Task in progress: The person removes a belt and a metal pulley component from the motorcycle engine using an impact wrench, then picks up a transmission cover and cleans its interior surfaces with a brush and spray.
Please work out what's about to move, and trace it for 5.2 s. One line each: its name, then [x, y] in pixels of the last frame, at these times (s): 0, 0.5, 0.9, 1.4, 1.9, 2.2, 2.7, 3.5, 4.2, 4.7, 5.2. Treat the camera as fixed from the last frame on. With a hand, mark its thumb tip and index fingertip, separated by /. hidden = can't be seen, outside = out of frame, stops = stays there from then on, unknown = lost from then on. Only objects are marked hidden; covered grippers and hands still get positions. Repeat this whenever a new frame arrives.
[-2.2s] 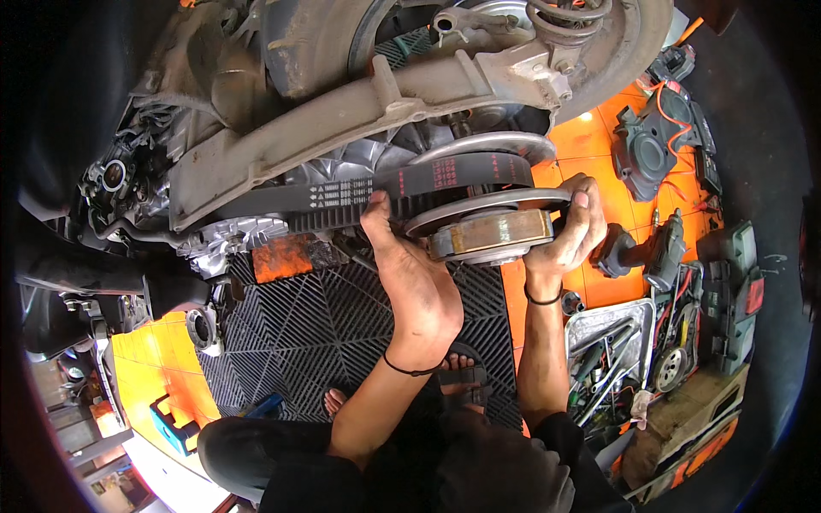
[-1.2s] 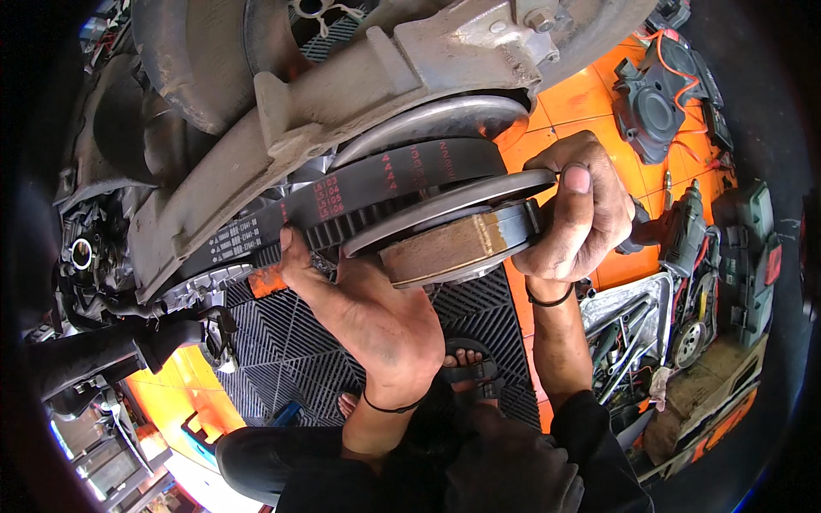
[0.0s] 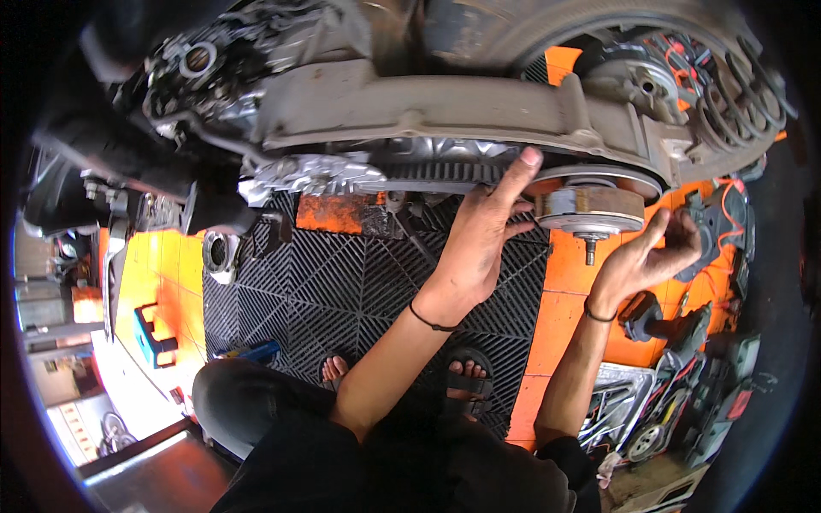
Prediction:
black toothed drive belt: [443, 177] [466, 186] stops
crumpled white rag: [608, 467] [608, 467] [608, 467] [608, 467] [608, 467] [608, 467] [608, 467] [608, 467] [610, 462] [645, 464] [601, 468]
L-shaped steel socket wrench: hidden hidden hidden hidden [578, 452] [580, 439] [581, 434] [578, 410] stops
left hand: [520, 158]/[523, 161] [357, 187]/[391, 208] [318, 163]/[360, 176] [297, 151]/[333, 148] [285, 132]/[311, 138] [286, 137]/[320, 140] [332, 143]/[357, 156] [399, 167]/[410, 187] [405, 165]/[413, 185] [405, 166]/[411, 188] [440, 183]/[444, 202]
right hand: [669, 212]/[679, 215] [456, 236]/[491, 198] [340, 171]/[359, 128] [317, 172]/[346, 130] [534, 420]/[545, 413] [560, 455]/[565, 452] [553, 448]/[564, 448] [564, 443]/[571, 439] [587, 470]/[605, 472] [651, 478]/[654, 477] [594, 448]/[608, 447]

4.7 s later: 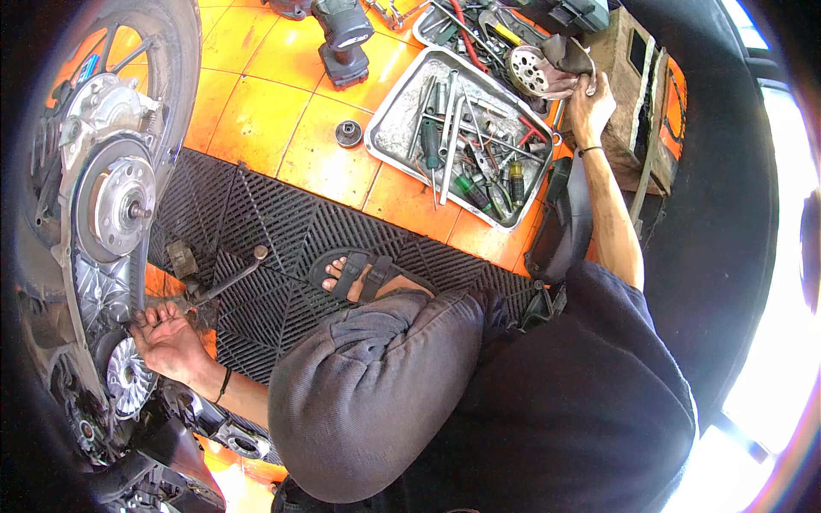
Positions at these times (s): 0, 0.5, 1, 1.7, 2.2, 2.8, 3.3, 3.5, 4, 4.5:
cordless impact wrench: [343, 36] [343, 36] [343, 36] [369, 19] [298, 136] [235, 353] [211, 396] [208, 398] [212, 411] [208, 403]
long steel socket: hidden hidden hidden [244, 254] [191, 349] [200, 368] [152, 369] [150, 367] [159, 360] [156, 353]
crumpled white rag: [559, 81] [545, 138] stops
left hand: [130, 322]/[142, 320] [138, 300]/[151, 296] [166, 284]/[175, 281] [207, 236]/[237, 249] [170, 360]/[174, 351] [177, 359]/[199, 353] [143, 378]/[154, 352] [142, 374]/[152, 351] [137, 404]/[144, 334] [135, 400]/[144, 331]
right hand: [585, 78]/[588, 74] [515, 138]/[522, 120] [443, 100]/[454, 86] [354, 40]/[357, 21] [292, 161]/[277, 135] [304, 318]/[288, 301] [232, 369]/[185, 347] [235, 375]/[184, 349] [228, 371]/[185, 360] [224, 365]/[182, 351]

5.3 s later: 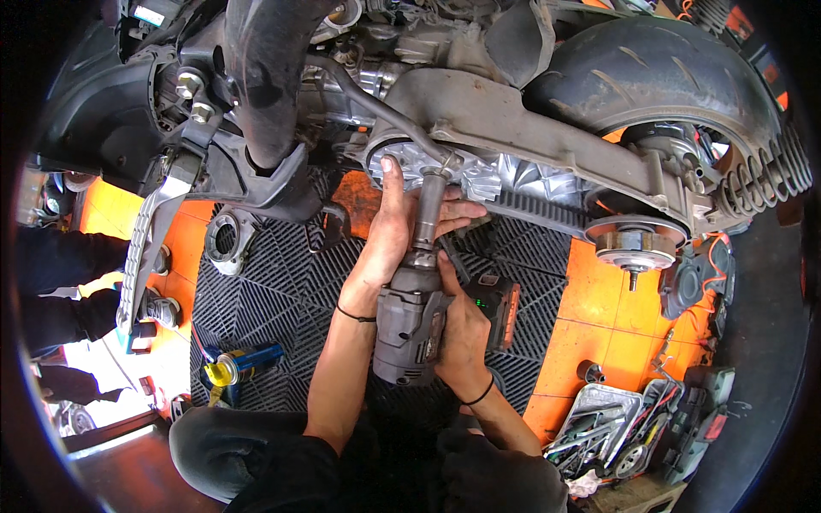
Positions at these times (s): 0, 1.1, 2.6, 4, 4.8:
cordless impact wrench: [412, 323] [421, 329] [377, 308] [418, 330] [578, 361]
long steel socket: [430, 205] hidden [435, 206] [503, 230] [650, 324]
right hand: [422, 312]/[448, 255] [406, 309]/[408, 269] [388, 292]/[388, 246] [417, 309]/[416, 265] [555, 337]/[567, 326]

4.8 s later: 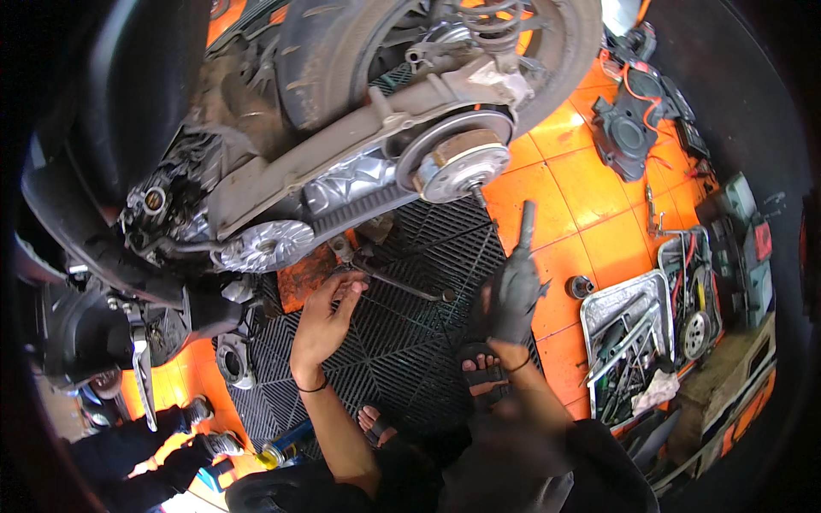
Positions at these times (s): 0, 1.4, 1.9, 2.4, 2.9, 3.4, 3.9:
cordless impact wrench: [513, 298] [582, 203] stops
long steel socket: [527, 223] [598, 143] stops
round perforated metal clutch bell: [695, 333] [679, 329] [481, 262] [486, 187] [467, 179] [485, 198] [449, 166]
left hand: [361, 285]/[361, 277] [492, 308]/[487, 297] [418, 252]/[480, 248] [425, 187]/[469, 175] [403, 178]/[451, 165] [412, 195]/[458, 178] [379, 191]/[427, 175]
right hand: [509, 282]/[511, 266] [671, 339]/[682, 328] [499, 282]/[513, 245] [469, 209]/[541, 143] [451, 205]/[522, 132] [494, 232]/[536, 165] [429, 219]/[527, 123]

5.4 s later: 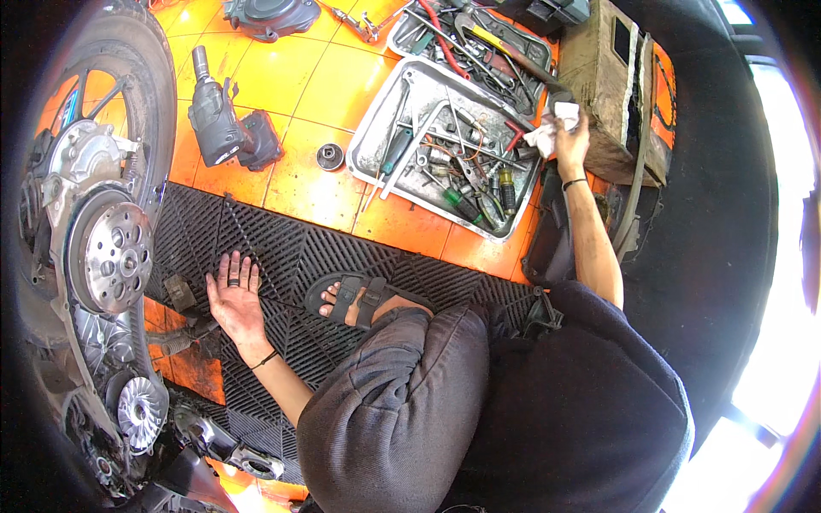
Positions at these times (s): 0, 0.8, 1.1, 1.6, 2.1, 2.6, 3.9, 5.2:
cordless impact wrench: [222, 126] [222, 126] [222, 126] [222, 126] [222, 126] [222, 126] [228, 117] [220, 160]
long steel socket: [200, 64] [200, 64] [200, 64] [200, 64] hidden hidden [206, 59] [228, 80]
left hand: [207, 276]/[226, 255] [224, 270]/[241, 255] [230, 270]/[246, 256] [245, 260]/[259, 249] [246, 269]/[252, 256] [276, 329]/[270, 320] outside [348, 285]/[344, 272]
right hand: [557, 121]/[576, 109] [473, 189]/[477, 171] [466, 191]/[465, 172] [380, 214]/[375, 183] [429, 208]/[431, 196] [355, 212]/[356, 197] [222, 40]/[212, 65] [491, 125]/[493, 124]

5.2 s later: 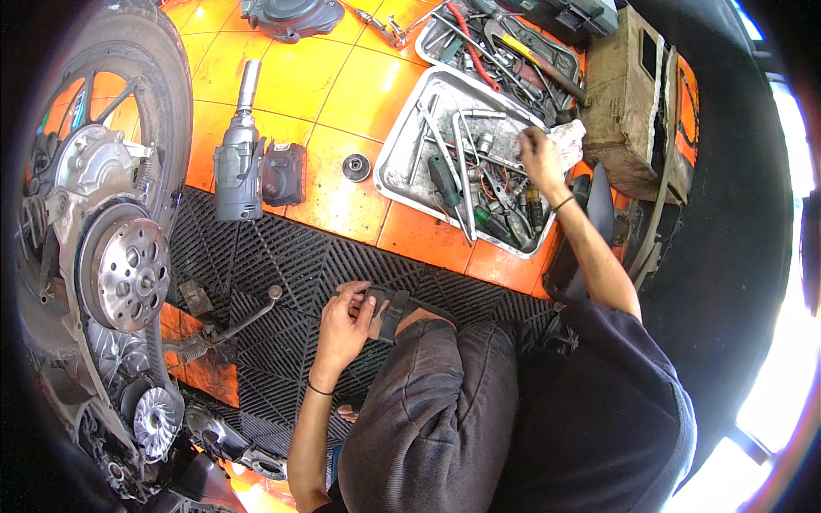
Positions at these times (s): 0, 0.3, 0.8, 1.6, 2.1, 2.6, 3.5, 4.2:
cordless impact wrench: [241, 173] [241, 173] [241, 173] [274, 249] [271, 253] [268, 255] [271, 249] [273, 247]
dark green-handled screwdriver: [444, 181] [444, 181] [444, 181] [444, 181] [438, 179] [413, 167] stops
short steel socket: hidden hidden hidden hidden hidden hidden [482, 165] [497, 146]
left hand: [373, 300]/[368, 286] [359, 303]/[352, 287] [271, 207]/[213, 184] [300, 266]/[239, 237] [297, 267]/[238, 240] [297, 266]/[236, 241] stops
right hand: [520, 139]/[521, 137] [507, 151]/[512, 137] [419, 106]/[415, 102] [523, 127]/[536, 116] [452, 186]/[471, 162] [448, 201]/[443, 183] [482, 188]/[485, 177] [510, 141]/[496, 140]

